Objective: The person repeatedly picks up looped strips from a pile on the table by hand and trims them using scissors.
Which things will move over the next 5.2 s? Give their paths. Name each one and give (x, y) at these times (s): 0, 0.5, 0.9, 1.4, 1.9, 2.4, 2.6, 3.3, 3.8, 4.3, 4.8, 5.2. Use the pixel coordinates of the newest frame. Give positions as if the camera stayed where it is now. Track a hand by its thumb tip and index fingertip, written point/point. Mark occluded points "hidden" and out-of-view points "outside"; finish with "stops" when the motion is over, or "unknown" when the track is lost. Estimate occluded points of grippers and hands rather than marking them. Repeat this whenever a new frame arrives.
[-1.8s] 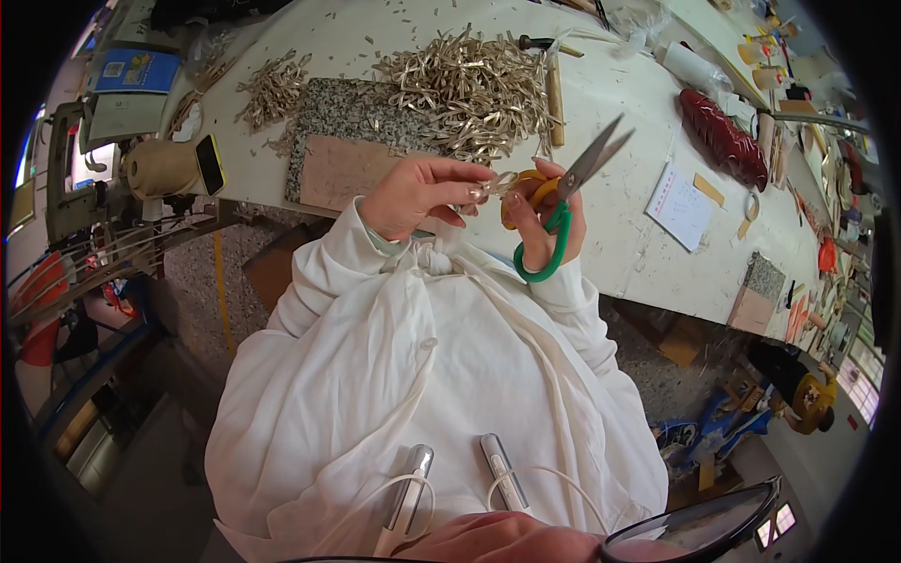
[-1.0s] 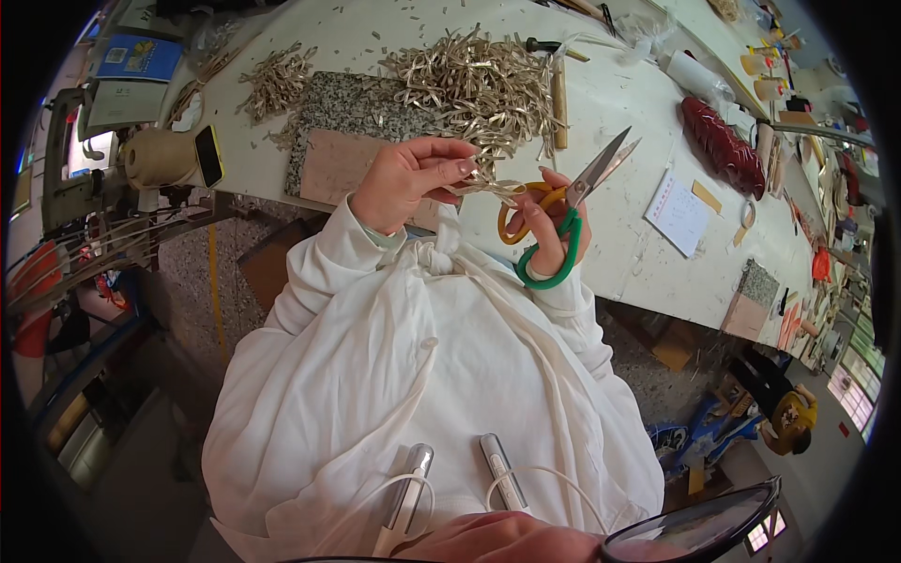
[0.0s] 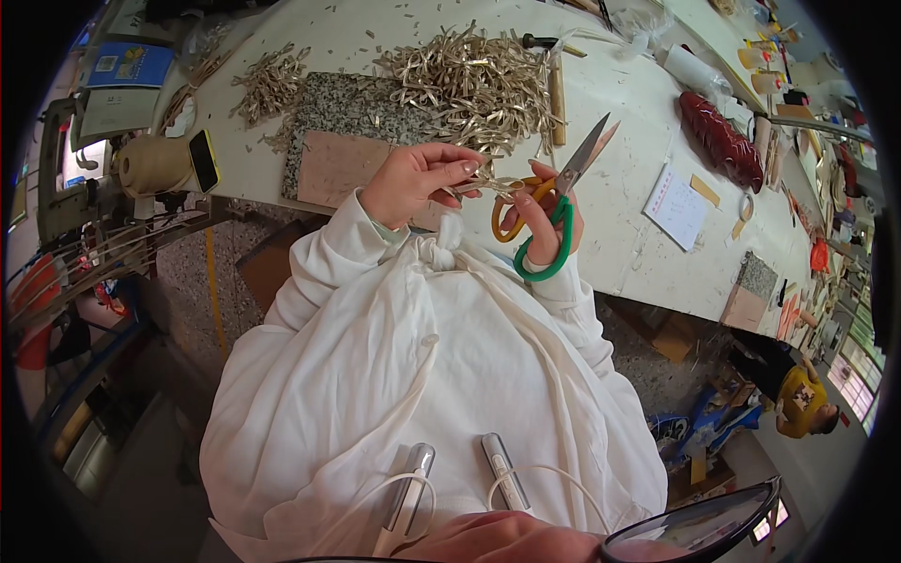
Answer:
green and yellow handled scissors: (560, 187) (539, 198) (540, 207) (561, 207) (553, 210) (556, 233) (553, 234) (561, 200) (611, 292) (565, 243) (587, 178) (531, 237)
gold looped strip bow: (486, 184) (477, 199) (476, 214) (480, 209) (485, 222) (475, 244) (474, 247) (479, 217) hidden hidden hidden hidden
gold looped strip bow: hidden hidden hidden hidden hidden hidden hidden hidden hidden hidden (496, 177) (468, 196)
left hand: (466, 165)/(478, 160) (479, 210)/(484, 198) (475, 227)/(482, 218) (441, 201)/(460, 199) (445, 208)/(459, 208) (441, 222)/(469, 222) (440, 228)/(462, 237) (458, 204)/(474, 198) (416, 165)/(415, 154) (461, 140)/(462, 129) (474, 180)/(473, 142) (463, 186)/(472, 179)
right hand: (523, 197)/(534, 169) (500, 212)/(516, 176) (500, 231)/(513, 192) (517, 227)/(532, 189) (492, 239)/(523, 181) (482, 258)/(521, 197) (482, 262)/(518, 200) (506, 229)/(530, 179) (617, 305)/(622, 295) (542, 256)/(562, 233) (529, 195)/(555, 155) (532, 253)/(513, 227)

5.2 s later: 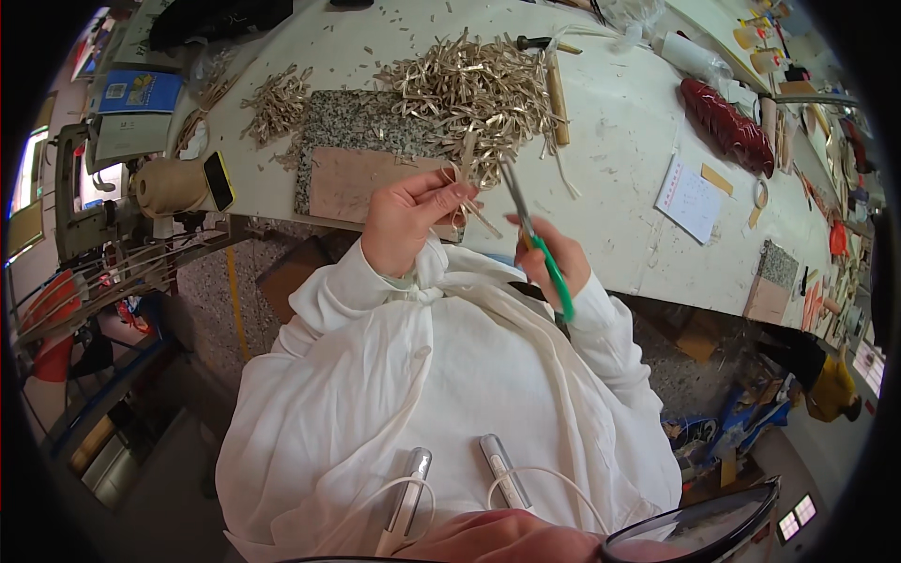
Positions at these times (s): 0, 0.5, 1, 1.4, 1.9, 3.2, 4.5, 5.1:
green and yellow handled scissors: (531, 234) (516, 247) (533, 250) (516, 246) (542, 236) (497, 204) (507, 206) (513, 215)
gold looped strip bow: (463, 197) (471, 219) (450, 178) (459, 181) (444, 150) hidden hidden hidden
gold looped strip bow: hidden hidden hidden hidden hidden (429, 119) (433, 134) (449, 169)
left hand: (456, 187)/(467, 180) (473, 212)/(480, 212) (434, 169)/(449, 170) (447, 174)/(450, 174) (449, 145)/(452, 144) (405, 124)/(411, 109) (432, 138)/(436, 120) (453, 166)/(464, 160)
right hand: (530, 248)/(514, 226) (513, 268)/(509, 252) (526, 263)/(519, 240) (502, 272)/(510, 244) (532, 239)/(525, 247) (508, 203)/(482, 216) (502, 221)/(494, 204) (507, 225)/(500, 209)

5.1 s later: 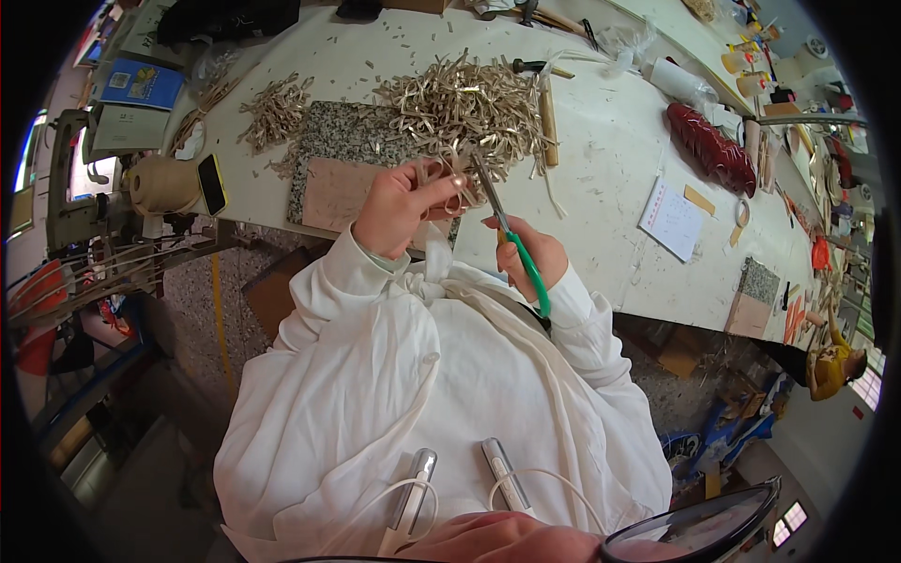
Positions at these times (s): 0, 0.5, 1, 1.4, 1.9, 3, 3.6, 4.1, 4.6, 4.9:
green and yellow handled scissors: (507, 231) (505, 229) (518, 218) (515, 224) (520, 216) (540, 219) (517, 238) (523, 247) (523, 248) (535, 241)
gold looped strip bow: (449, 184) (461, 197) (425, 181) (288, 92) hidden hidden hidden hidden hidden hidden
gold looped strip bow: hidden hidden hidden hidden hidden (499, 121) (487, 187) (491, 198) (490, 205) (483, 171)
left hand: (454, 182)/(463, 177) (463, 193)/(472, 189) (431, 166)/(441, 164) (319, 101)/(305, 91) (456, 103)/(458, 94) (463, 113)/(488, 100) (485, 175)/(495, 169) (489, 199)/(497, 191) (488, 203)/(498, 196) (462, 157)/(478, 152)
right hand: (503, 240)/(494, 225) (494, 241)/(491, 233) (508, 223)/(504, 231) (505, 230)/(504, 239) (509, 221)/(513, 230) (522, 230)/(533, 207) (509, 259)/(512, 232) (514, 270)/(511, 246) (510, 260)/(508, 248) (524, 255)/(515, 247)

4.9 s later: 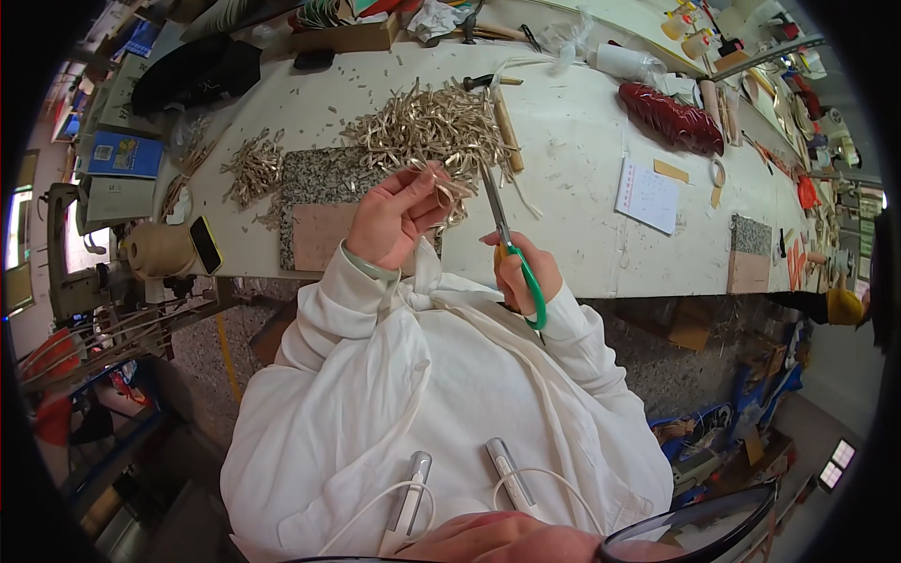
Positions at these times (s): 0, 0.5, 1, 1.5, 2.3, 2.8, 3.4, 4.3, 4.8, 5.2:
green and yellow handled scissors: (505, 239) (492, 243) (509, 229) (495, 237) (476, 231) (458, 252) (456, 261) (455, 270) (459, 265) (488, 264)
gold looped strip bow: (442, 184) (435, 176) (381, 157) hidden hidden hidden hidden hidden hidden hidden
gold looped strip bow: hidden hidden hidden (406, 141) (402, 176) (369, 203) (370, 218) (396, 253) (405, 242) hidden
left hand: (420, 176)/(435, 169) (423, 176)/(434, 168) (382, 154)/(385, 149) (410, 152)/(401, 145) (400, 184)/(396, 150) (377, 202)/(388, 189) (379, 214)/(388, 199) (402, 246)/(414, 241) (409, 237)/(419, 237) (420, 194)/(416, 194)
right hand: (496, 254)/(489, 251) (481, 262)/(482, 242) (509, 228)/(493, 243) (485, 239)/(483, 247) (468, 237)/(462, 245) (449, 270)/(452, 247) (442, 283)/(451, 257) (445, 286)/(455, 272) (446, 277)/(459, 276) (474, 272)/(485, 274)

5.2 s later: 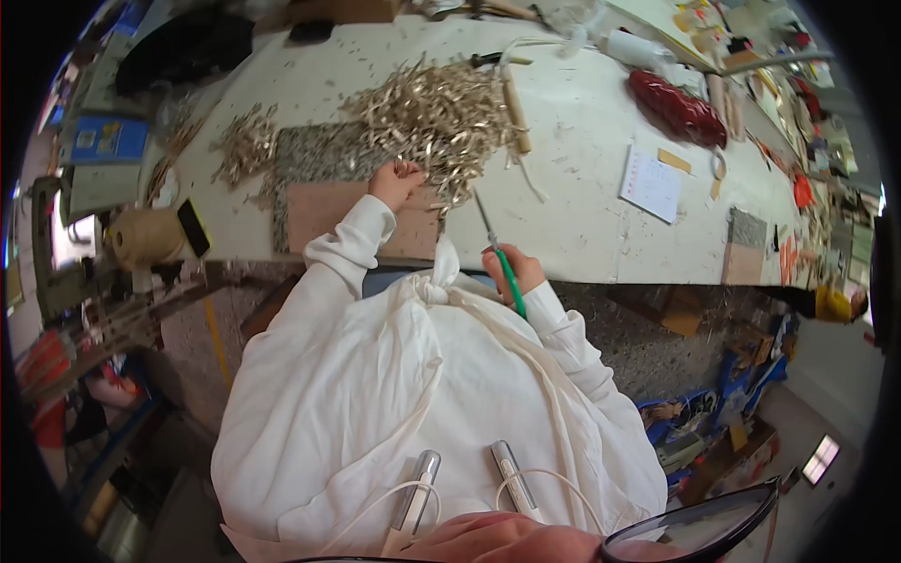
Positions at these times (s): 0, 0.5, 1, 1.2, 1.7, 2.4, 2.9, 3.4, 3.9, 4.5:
green and yellow handled scissors: (496, 248) (495, 235) (512, 216) (517, 217) (487, 225) (499, 246) (501, 245) (497, 246) (489, 239) (509, 238)
gold looped strip bow: hidden (394, 155) (468, 234) (461, 212) (443, 217) (449, 213) (454, 214) (424, 195) (423, 195) (314, 162)
left hand: (421, 174)/(417, 174) (396, 159)/(395, 153) (449, 228)/(468, 221) (438, 210)/(442, 193) (431, 206)/(443, 200) (456, 209)/(464, 207) (459, 210)/(470, 206) (417, 174)/(437, 171) (416, 178)/(433, 174) (303, 156)/(308, 159)
right hand: (483, 257)/(491, 257) (482, 248)/(490, 247) (489, 236)/(496, 209) (490, 234)/(502, 206) (474, 246)/(483, 215) (495, 269)/(489, 252) (493, 264)/(492, 250) (493, 268)/(488, 245) (482, 262)/(483, 243) (499, 243)/(498, 249)

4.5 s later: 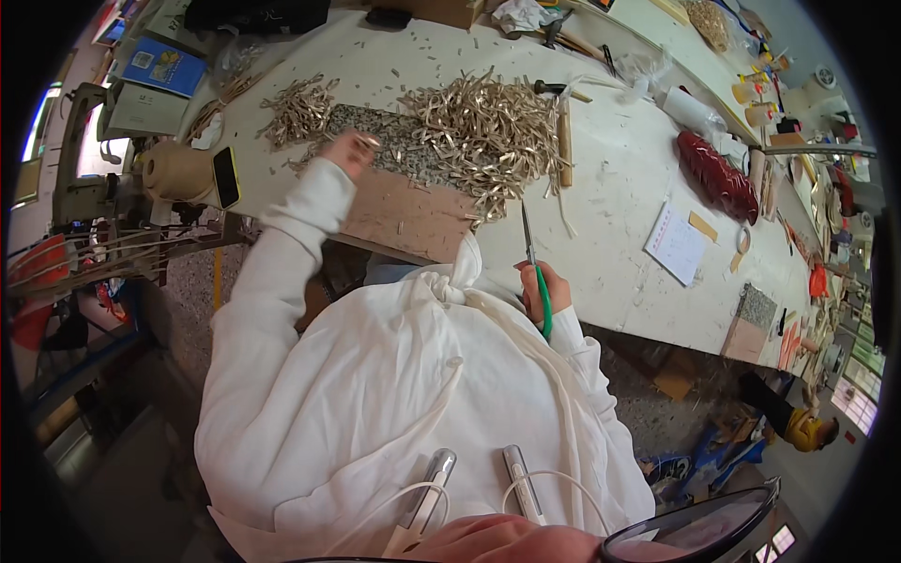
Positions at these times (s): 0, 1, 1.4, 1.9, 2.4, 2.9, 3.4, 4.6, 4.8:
green and yellow handled scissors: (534, 265) (509, 248) (529, 233) (522, 238) (528, 246) (512, 264) (518, 265) (508, 256) (508, 256)
gold looped strip bow: hidden (431, 169) (440, 186) (479, 240) (486, 224) (473, 222) (479, 225) (466, 189) (465, 189)
left hand: (357, 133)/(361, 137) (427, 172)/(428, 166) (440, 185)/(449, 178) (476, 250)/(492, 200) (475, 206)/(487, 204) (473, 212)/(480, 218) (480, 216)/(490, 220) (457, 191)/(463, 181) (456, 189)/(462, 179)
right hand: (524, 266)/(520, 272) (499, 254)/(500, 260) (514, 235)/(513, 225) (497, 262)/(506, 229) (507, 259)/(529, 230) (509, 281)/(506, 258) (514, 280)/(508, 265) (496, 274)/(501, 254) (497, 270)/(498, 255)

